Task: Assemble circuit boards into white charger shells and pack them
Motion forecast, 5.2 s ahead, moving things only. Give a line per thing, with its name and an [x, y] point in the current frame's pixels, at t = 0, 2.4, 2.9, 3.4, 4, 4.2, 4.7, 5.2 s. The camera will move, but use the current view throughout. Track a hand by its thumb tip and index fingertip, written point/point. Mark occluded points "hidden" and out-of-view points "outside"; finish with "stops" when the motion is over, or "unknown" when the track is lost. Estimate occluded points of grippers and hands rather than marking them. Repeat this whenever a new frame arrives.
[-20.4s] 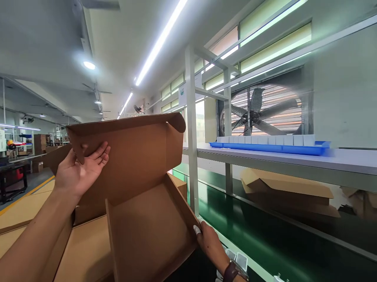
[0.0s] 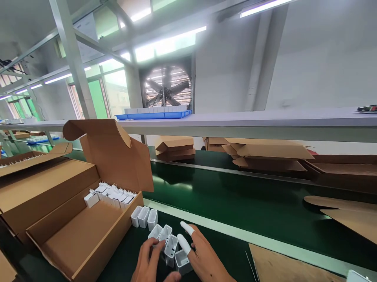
white charger shell: [183, 262] hidden hidden hidden [182, 263] [187, 272] [187, 275] outside
circuit board with white plug cap: hidden hidden hidden outside outside outside [217, 281] [214, 271]
white charger shell: [171, 249] hidden [167, 232] stops
right hand: [182, 242]/[179, 224] outside outside outside/[303, 267] outside/[222, 271] outside/[212, 272] outside/[210, 266] outside/[215, 253]

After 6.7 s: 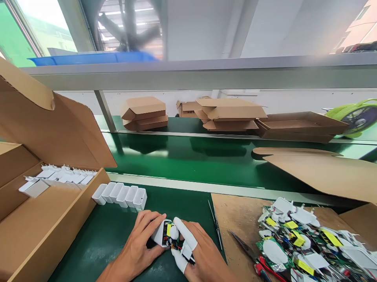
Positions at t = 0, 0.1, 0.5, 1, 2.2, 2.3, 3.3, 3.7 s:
white charger shell: [161, 233] [161, 234] [161, 233] [163, 234] [160, 237] [160, 237] [165, 226] [166, 231]
circuit board with white plug cap: [173, 233] [173, 234] [173, 233] [173, 235] [163, 233] [163, 233] [172, 219] [168, 226]
left hand: [164, 238]/[167, 217] [165, 238]/[167, 216] [165, 241]/[166, 218] [164, 239]/[168, 218] [159, 238]/[161, 206] [158, 239]/[161, 207] [146, 216]/[155, 217] [151, 223]/[158, 218]
right hand: [183, 250]/[173, 218] [183, 248]/[173, 218] [183, 247]/[172, 218] [188, 253]/[171, 223] [176, 250]/[160, 236] [178, 249]/[161, 234] [179, 237]/[162, 226] [177, 241]/[162, 232]

